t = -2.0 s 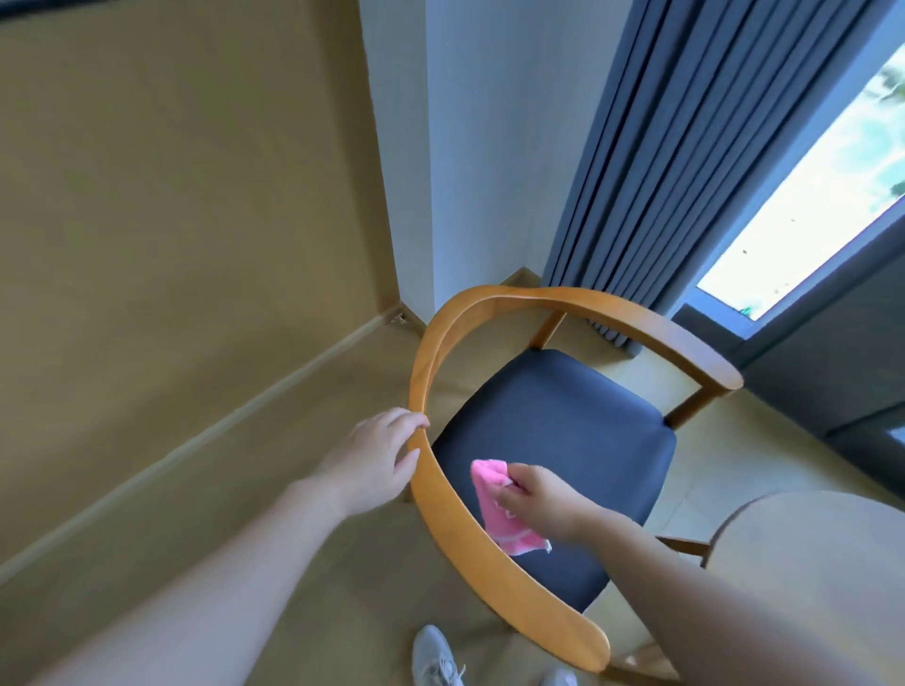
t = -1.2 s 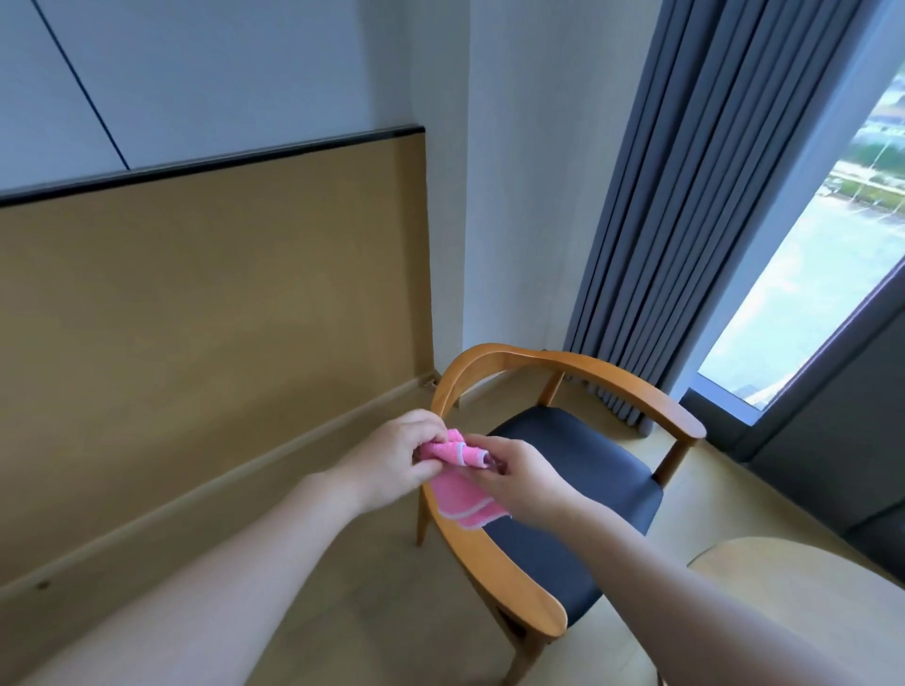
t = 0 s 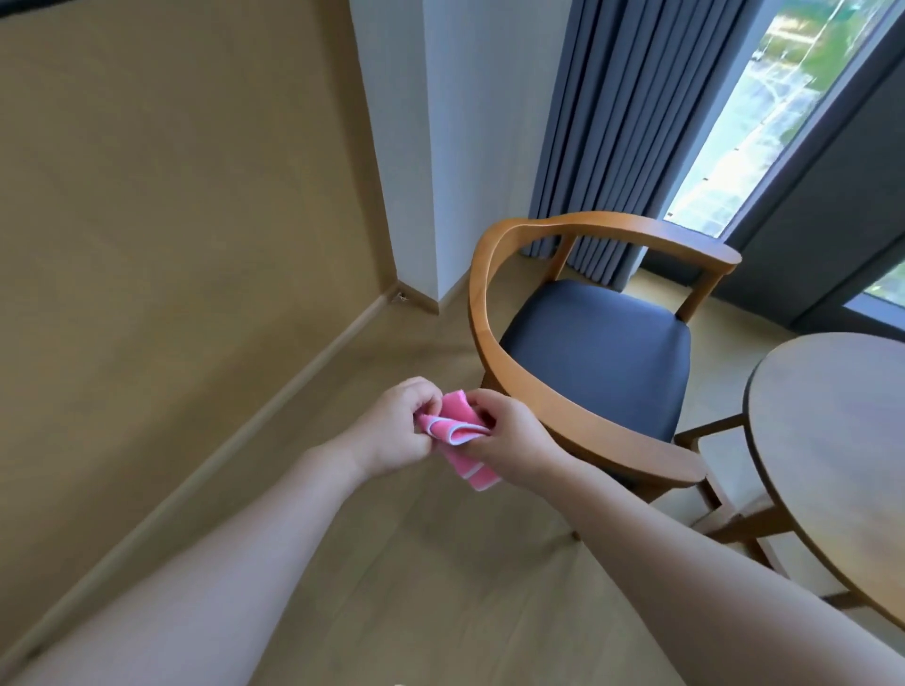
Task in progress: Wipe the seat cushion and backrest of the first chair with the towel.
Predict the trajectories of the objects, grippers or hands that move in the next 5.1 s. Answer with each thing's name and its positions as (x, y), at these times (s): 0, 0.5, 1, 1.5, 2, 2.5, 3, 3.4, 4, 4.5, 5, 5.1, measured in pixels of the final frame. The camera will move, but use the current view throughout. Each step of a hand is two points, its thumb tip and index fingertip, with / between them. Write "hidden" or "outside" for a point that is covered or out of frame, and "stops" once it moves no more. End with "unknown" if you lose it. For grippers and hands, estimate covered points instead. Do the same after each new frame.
pink towel: (461, 436) (465, 445) (470, 435) (467, 379) (518, 407) (612, 461) (662, 487) (631, 496) (649, 470) (629, 506) (589, 480) (567, 472)
left hand: (427, 436)/(428, 424) (443, 443)/(447, 444) (452, 444)/(451, 450) (453, 446)/(455, 451) (498, 469)/(502, 473) (544, 489)/(553, 489) (567, 502)/(576, 504) (558, 500)/(566, 502) (552, 500)/(561, 501) (529, 513)/(539, 513) (508, 510)/(526, 505) (496, 508)/(516, 502)
right hand: (429, 433)/(449, 422) (471, 446)/(464, 441) (475, 443)/(468, 428) (463, 391)/(461, 378) (532, 426)/(512, 413) (618, 475)/(599, 463) (666, 496)/(652, 480) (638, 506)/(617, 495) (653, 477)/(642, 464) (636, 524)/(616, 508) (609, 499)/(578, 486) (582, 488)/(559, 476)

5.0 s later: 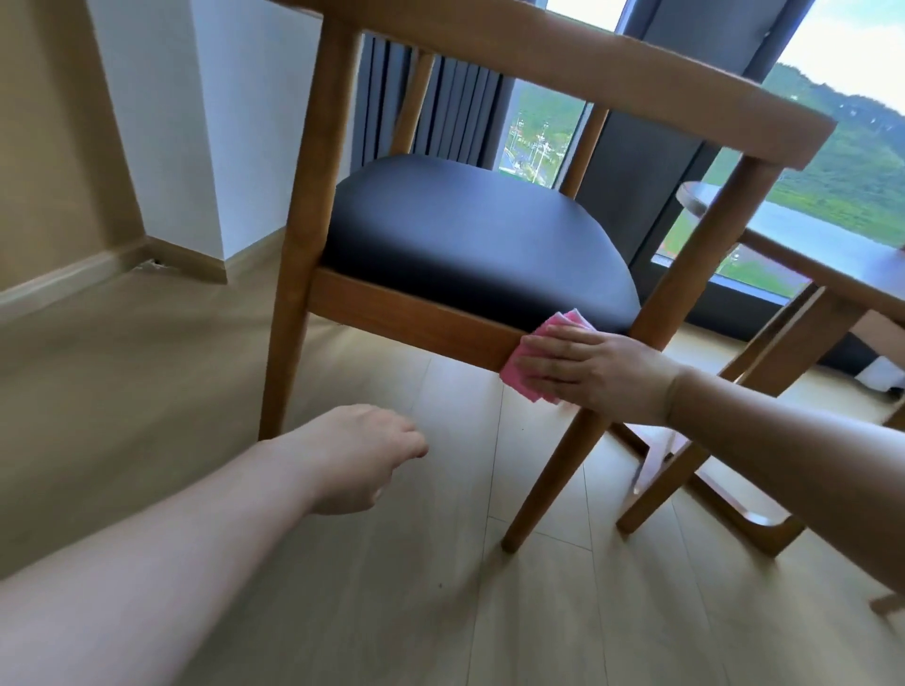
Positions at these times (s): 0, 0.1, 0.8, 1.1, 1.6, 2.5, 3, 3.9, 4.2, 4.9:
pink towel: (544, 356) (507, 346) (338, 294) (459, 340) (598, 383) (329, 292) (303, 107) (271, 310) (269, 304) (284, 204)
left hand: (405, 453)/(443, 433) (373, 461)/(419, 436) (277, 470)/(330, 444) (346, 476)/(397, 453) (389, 479)/(434, 465) (222, 448)/(276, 424) (257, 429)/(305, 417) (90, 451)/(151, 421) (113, 440)/(166, 407) (141, 414)/(193, 396)
right hand: (586, 383)/(530, 371) (540, 369)/(493, 359) (354, 319)/(317, 308) (498, 375)/(460, 373) (653, 422)/(591, 413) (353, 324)/(316, 314) (329, 142)/(297, 126) (286, 340)/(251, 321) (288, 329)/(265, 313) (275, 249)/(280, 229)

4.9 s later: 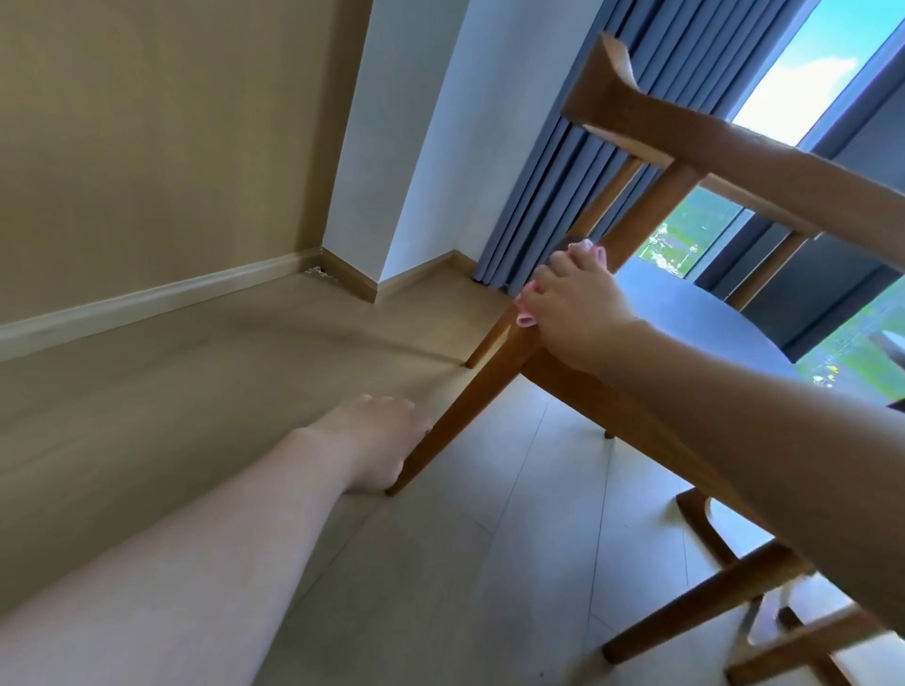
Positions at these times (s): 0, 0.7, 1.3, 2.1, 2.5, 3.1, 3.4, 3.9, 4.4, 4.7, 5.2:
pink towel: (552, 286) (524, 306) (499, 356) outside hidden outside outside outside outside outside (527, 140)
left hand: (397, 436)/(427, 428) (389, 443)/(416, 429) (376, 429)/(408, 416) outside unknown
right hand: (534, 322)/(535, 303) (522, 317)/(527, 300) (501, 379)/(480, 351) outside unknown

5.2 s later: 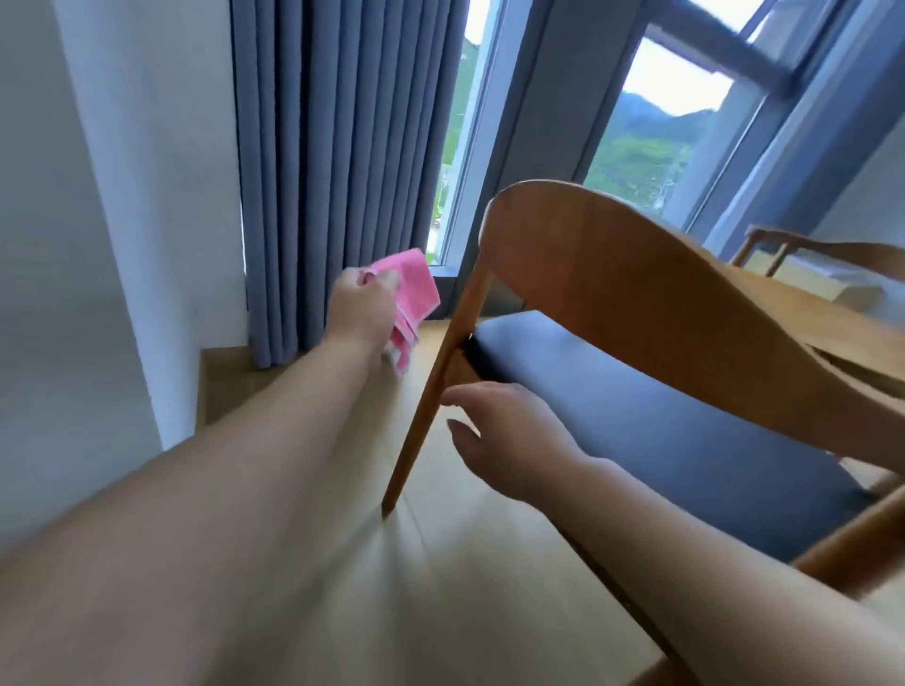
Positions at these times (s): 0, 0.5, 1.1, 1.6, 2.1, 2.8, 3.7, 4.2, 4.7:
pink towel: (406, 298) (487, 221) (541, 229) (653, 277) (789, 369) (865, 404) (513, 219) (490, 237) (488, 296)
left hand: (390, 275)/(390, 272) (480, 190)/(493, 202) (573, 257)/(564, 215) (718, 324)/(728, 244) (874, 440)/outside outside (509, 203)/(509, 164) (480, 199)/(506, 208) (474, 260)/(475, 265)
right hand: (448, 416)/(436, 411) (519, 451)/(505, 467) (591, 544)/(565, 553) (620, 597)/(600, 604) outside outside (504, 508)/(513, 519) (522, 504)/(530, 516) (517, 560)/(522, 569)

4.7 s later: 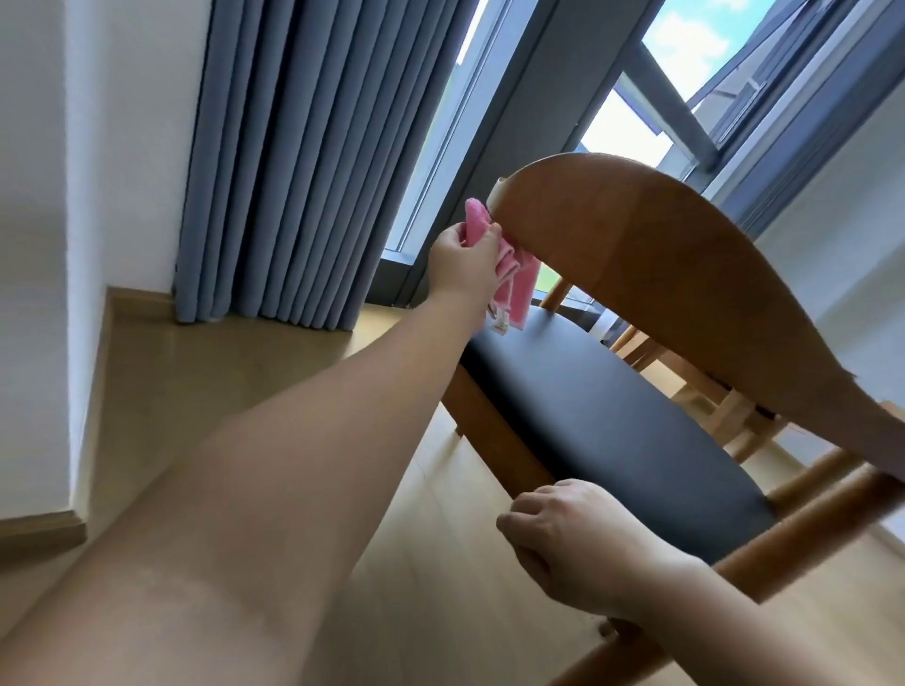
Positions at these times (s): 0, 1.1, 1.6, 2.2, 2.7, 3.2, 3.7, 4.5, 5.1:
pink towel: (499, 266) (439, 497) (419, 441) (424, 345) (430, 345) (473, 408) (485, 433) (438, 367) (520, 475)
left hand: (493, 225)/(492, 231) (445, 477)/(466, 458) (423, 453)/(416, 432) (349, 470)/(372, 442) (344, 487)/(372, 465) (379, 519)/(418, 498) (364, 526)/(404, 510) (344, 525)/(385, 506) (417, 559)/(465, 543)
right hand: (510, 530)/(507, 541) (421, 506)/(454, 412) (428, 461)/(422, 431) (432, 371)/(413, 355) (445, 368)/(410, 352) (490, 435)/(446, 418) (503, 457)/(463, 445) (454, 392)/(419, 378) (542, 505)/(497, 491)

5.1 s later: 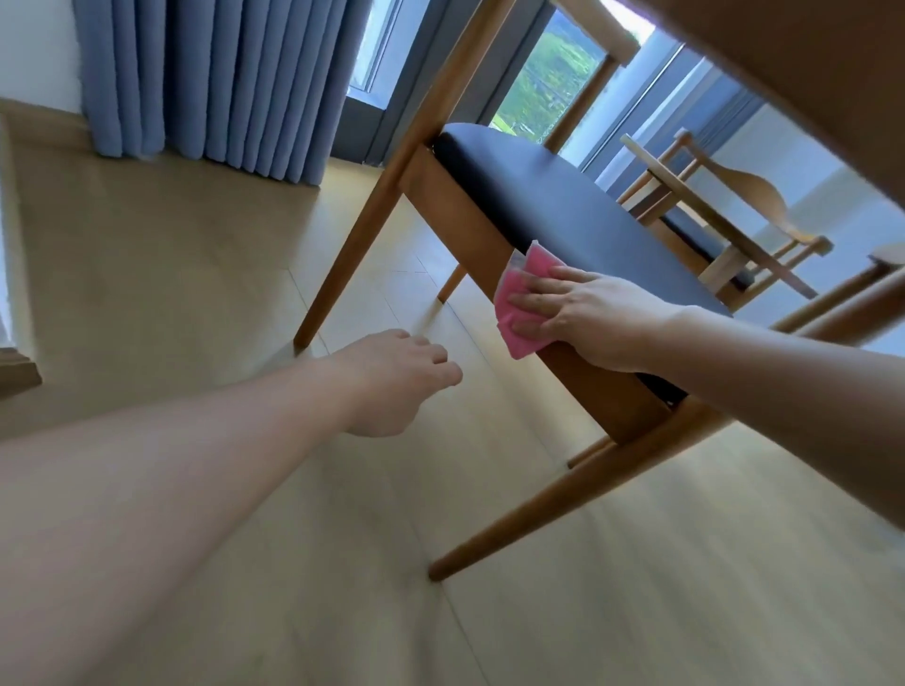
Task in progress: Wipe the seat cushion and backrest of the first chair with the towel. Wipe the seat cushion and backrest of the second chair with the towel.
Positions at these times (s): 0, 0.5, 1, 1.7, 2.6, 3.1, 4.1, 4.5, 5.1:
pink towel: (527, 300) (594, 370) (649, 432) (593, 469) hidden hidden outside outside outside
left hand: (419, 380)/(468, 365) (471, 400)/(513, 389) (500, 407)/(544, 394) (457, 400)/(498, 382) unknown
right hand: (549, 329)/(501, 317) (630, 421)/(572, 395) (687, 470)/(620, 457) (627, 500)/(568, 492) unknown

